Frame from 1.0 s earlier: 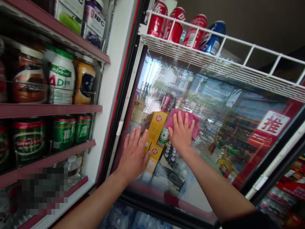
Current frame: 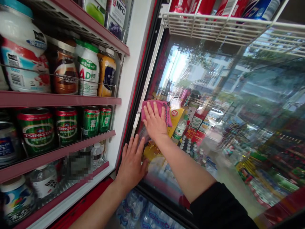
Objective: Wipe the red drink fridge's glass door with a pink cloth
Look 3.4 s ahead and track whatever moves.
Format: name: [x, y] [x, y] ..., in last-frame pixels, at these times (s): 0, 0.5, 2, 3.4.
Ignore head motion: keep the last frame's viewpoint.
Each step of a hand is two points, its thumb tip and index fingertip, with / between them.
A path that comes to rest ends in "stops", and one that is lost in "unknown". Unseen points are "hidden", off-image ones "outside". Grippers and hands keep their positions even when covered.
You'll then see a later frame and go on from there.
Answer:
pink cloth: [156, 113] [184, 140] [240, 158] [285, 154]
left hand: [144, 157]/[144, 138] [161, 154]/[161, 134] [191, 161]/[195, 139] [196, 169]/[203, 145]
right hand: [144, 120]/[144, 106] [172, 150]/[170, 136] [220, 165]/[221, 150] [253, 145]/[277, 135]

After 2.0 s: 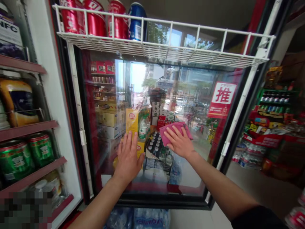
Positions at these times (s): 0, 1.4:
pink cloth: [175, 133] [189, 121]
right hand: [167, 144]/[163, 133] [176, 122]/[184, 111]

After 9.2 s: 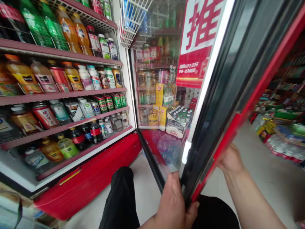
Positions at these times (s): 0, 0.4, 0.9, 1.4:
pink cloth: hidden [203, 140] [158, 159] [86, 176]
red-framed glass fridge door: [176, 64] [174, 63] [138, 63] [66, 66]
left hand: [194, 207]/[181, 172] [178, 216]/[167, 181] outside/[132, 191] outside/[66, 209]
right hand: [213, 136]/[213, 142] [194, 142]/[184, 137] [147, 159]/[144, 159] [62, 183]/[72, 185]

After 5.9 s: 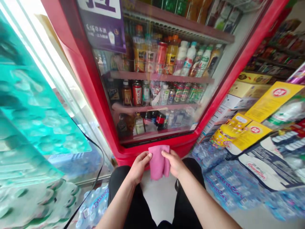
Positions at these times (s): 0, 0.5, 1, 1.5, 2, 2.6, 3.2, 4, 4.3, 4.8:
pink cloth: [159, 162] [156, 161] [146, 129] [127, 79] [124, 76] [114, 71] [146, 75] [160, 75] [135, 75] [148, 75]
left hand: [152, 153]/[152, 156] [157, 151]/[155, 153] [134, 127]/[139, 122] [113, 68]/[115, 69] [119, 87]/[120, 73] [112, 87]/[108, 66] [144, 89]/[142, 71] [154, 91]/[158, 73] [137, 93]/[134, 71] [150, 93]/[149, 74]
right hand: [160, 151]/[158, 151] [161, 154]/[159, 151] [154, 125]/[157, 128] [137, 75]/[140, 75] [135, 89]/[124, 77] [118, 93]/[110, 71] [146, 92]/[145, 73] [163, 87]/[158, 73] [137, 91]/[135, 73] [150, 91]/[148, 74]

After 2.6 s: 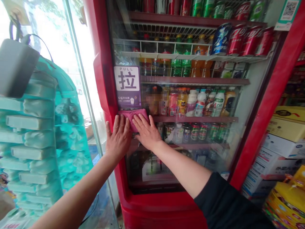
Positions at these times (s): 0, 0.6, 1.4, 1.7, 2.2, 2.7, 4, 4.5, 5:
pink cloth: [133, 120] [158, 120] [172, 119] [149, 121] [161, 120] [179, 118] [222, 115] [237, 116] [238, 121]
left hand: [129, 133]/[129, 118] [156, 132]/[155, 118] [166, 134]/[169, 118] [149, 137]/[148, 120] [162, 136]/[161, 119] [181, 134]/[181, 117] [223, 132]/[227, 114] [235, 132]/[241, 115] [235, 135]/[241, 121]
right hand: [134, 135]/[130, 119] [159, 134]/[158, 118] [175, 130]/[170, 118] [150, 134]/[149, 120] [162, 133]/[160, 119] [180, 131]/[180, 117] [222, 129]/[225, 113] [235, 128]/[239, 114] [235, 133]/[239, 121]

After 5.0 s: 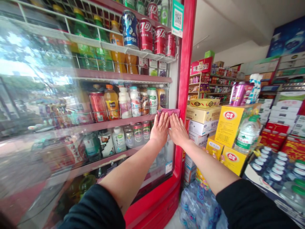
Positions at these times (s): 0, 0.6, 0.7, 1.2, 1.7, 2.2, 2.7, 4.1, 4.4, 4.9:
pink cloth: [169, 117] [155, 123] [153, 124] [129, 131] [96, 140] [51, 151] outside [34, 169] [58, 163] [91, 151]
left hand: [168, 131]/[170, 117] [150, 139]/[156, 124] [146, 140]/[153, 125] [123, 150]/[128, 131] [89, 164]/[92, 142] [42, 181]/[41, 155] outside [42, 197]/[28, 170] [66, 187]/[56, 162] [95, 173]/[91, 150]
right hand: [168, 129]/[170, 117] [154, 137]/[156, 122] [151, 138]/[153, 123] [131, 146]/[130, 129] [99, 160]/[96, 139] [57, 175]/[49, 151] outside [49, 187]/[33, 170] [73, 176]/[61, 159] [103, 162]/[93, 148]

